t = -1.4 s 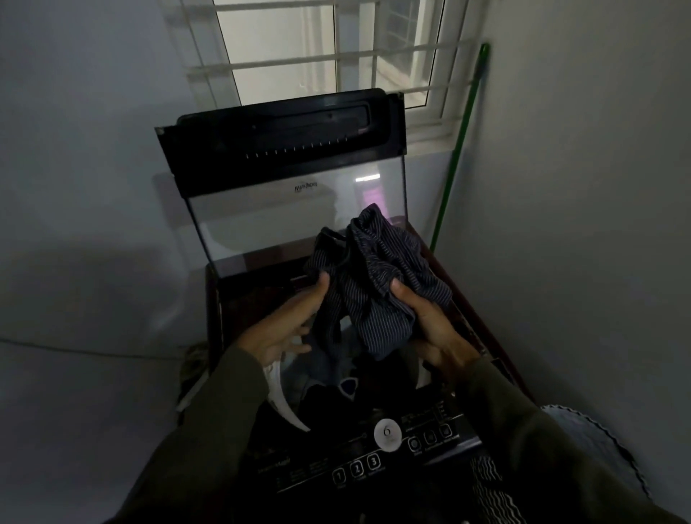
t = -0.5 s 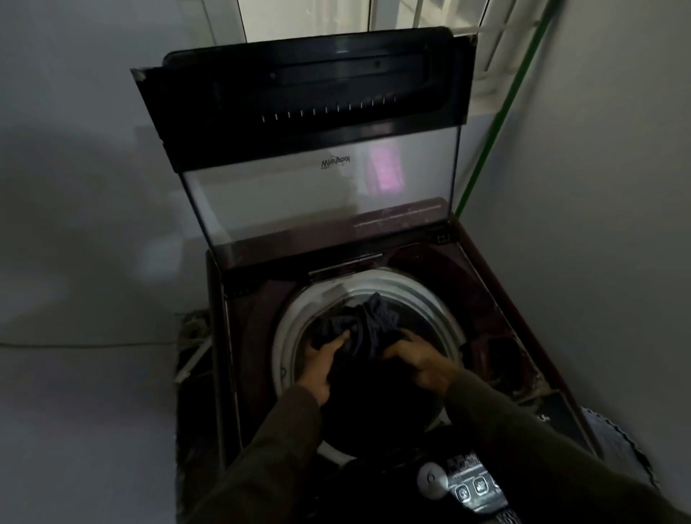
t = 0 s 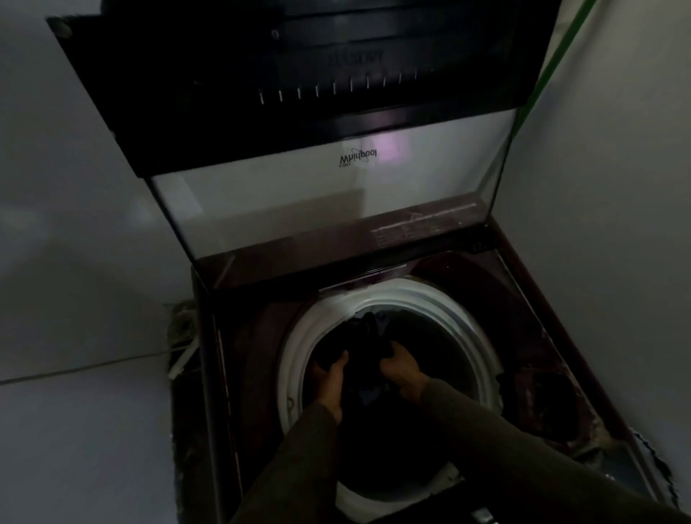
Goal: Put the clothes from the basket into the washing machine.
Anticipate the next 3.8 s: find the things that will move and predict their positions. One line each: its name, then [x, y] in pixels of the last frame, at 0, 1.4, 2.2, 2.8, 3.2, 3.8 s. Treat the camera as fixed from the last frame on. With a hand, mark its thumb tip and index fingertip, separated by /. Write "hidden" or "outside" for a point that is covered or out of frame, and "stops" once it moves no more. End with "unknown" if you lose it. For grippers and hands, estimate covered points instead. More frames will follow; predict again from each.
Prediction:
pink and white striped garment: hidden [574, 485] [574, 485] [574, 485] [574, 485] [565, 473]
left hand: [350, 348]/[340, 350] [591, 466]/[550, 398] outside [635, 521]/[614, 495] [571, 484]/[557, 467] [563, 475]/[549, 464]
right hand: [369, 363]/[372, 358] [572, 453]/[581, 405] outside outside/[630, 515] unknown

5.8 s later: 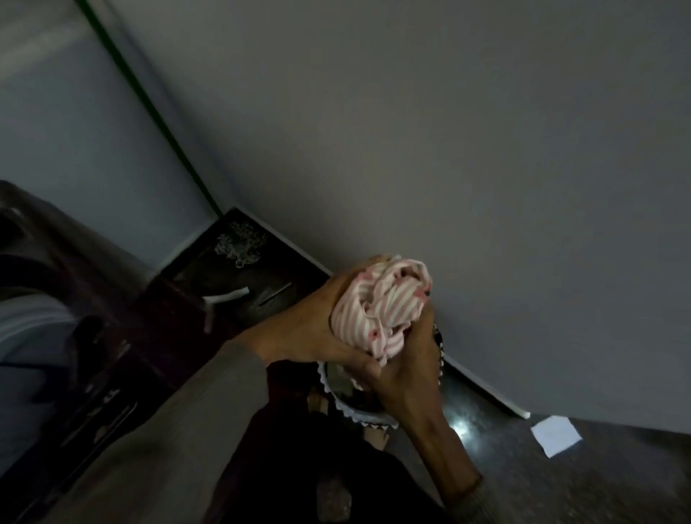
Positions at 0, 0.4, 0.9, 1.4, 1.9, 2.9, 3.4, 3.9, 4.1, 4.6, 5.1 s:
pink and white striped garment: [381, 308] [321, 277] [130, 318] outside outside [87, 398] [108, 364] [108, 359] stops
left hand: [380, 373]/[387, 264] [308, 286]/[308, 223] unknown
right hand: [344, 342]/[395, 285] [412, 323]/[419, 298] unknown

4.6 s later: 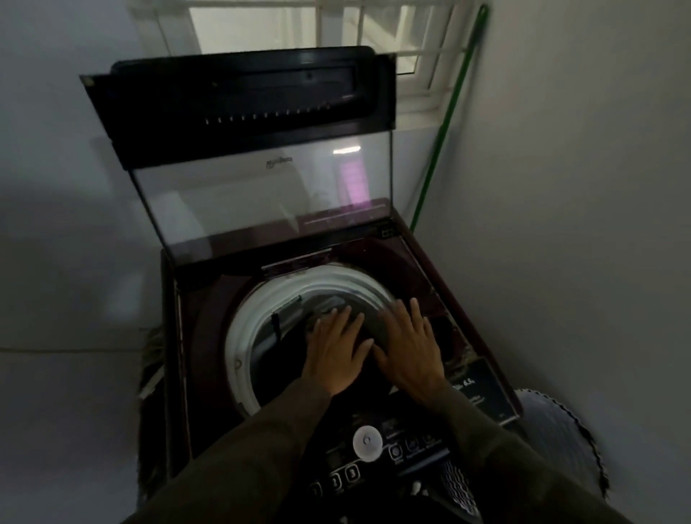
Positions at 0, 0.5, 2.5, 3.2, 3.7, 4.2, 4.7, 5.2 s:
khaki garment: hidden hidden [490, 440] [504, 438] [528, 463] [607, 442] [608, 382] [685, 393]
left hand: [367, 337]/[360, 311] [515, 387]/[499, 348] [503, 455]/[492, 448] unknown
right hand: [370, 340]/[387, 307] [513, 389]/[527, 358] unknown

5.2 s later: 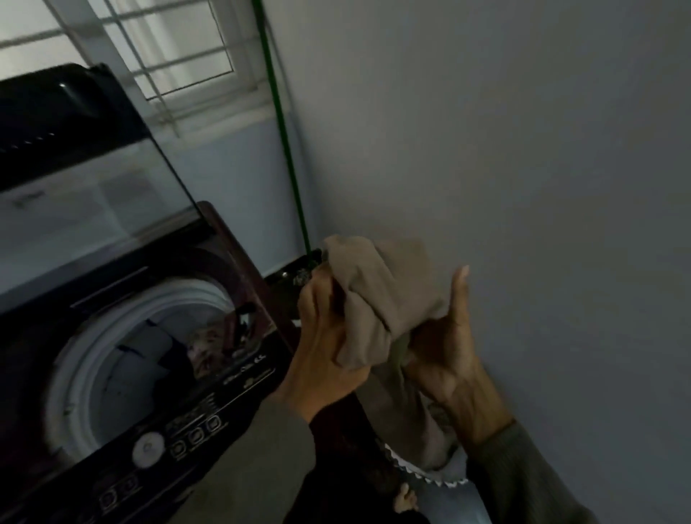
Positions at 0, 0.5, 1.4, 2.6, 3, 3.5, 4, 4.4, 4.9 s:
khaki garment: [387, 313] [286, 300] [102, 344] [171, 354] [168, 360] [168, 373] stops
left hand: [381, 332]/[362, 271] [161, 356]/[175, 319] outside/[42, 333] [138, 378]/[125, 359] [127, 376]/[122, 360] [136, 388]/[131, 376] [117, 377]/[131, 357] [171, 349]/[174, 323] [292, 329]/[300, 297]
right hand: [452, 266]/[385, 271] [308, 320]/[296, 265] [67, 353]/[106, 290] [154, 350]/[179, 344] [152, 356]/[177, 335] [159, 377]/[172, 354] [164, 366]/[175, 326] [163, 345]/[211, 303] [307, 329]/[342, 298]

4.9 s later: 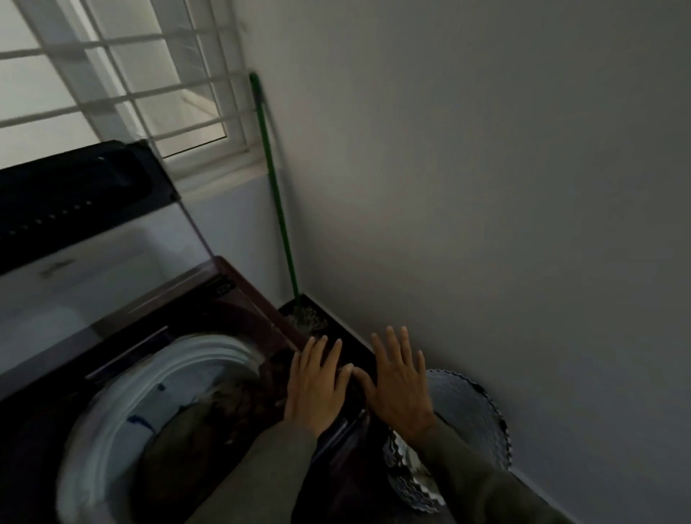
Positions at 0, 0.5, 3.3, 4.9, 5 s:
off-white cloth: [419, 467] [419, 467] [432, 406] hidden [213, 346]
left hand: [348, 365]/[338, 337] [436, 401]/[418, 402] [437, 404]/[425, 399] unknown
right hand: [356, 364]/[377, 333] [448, 411]/[461, 383] [440, 412]/[441, 420] unknown

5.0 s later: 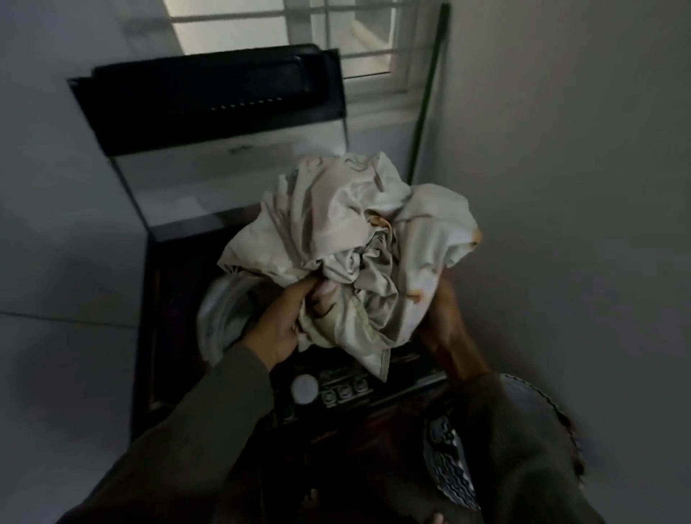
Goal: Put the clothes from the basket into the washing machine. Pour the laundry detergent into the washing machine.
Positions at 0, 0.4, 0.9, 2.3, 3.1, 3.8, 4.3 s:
off-white cloth: [354, 254] [273, 229] [291, 269] [292, 336] [288, 329] stops
left hand: [319, 269]/[328, 263] [269, 243]/[255, 223] [193, 251]/[240, 261] [271, 354]/[272, 334] [240, 327]/[224, 299] [148, 404]/[121, 395] outside
right hand: [419, 252]/[399, 260] [273, 272]/[279, 242] [311, 306]/[314, 265] [310, 354]/[297, 322] [244, 328]/[245, 291] [158, 388]/[154, 340] outside

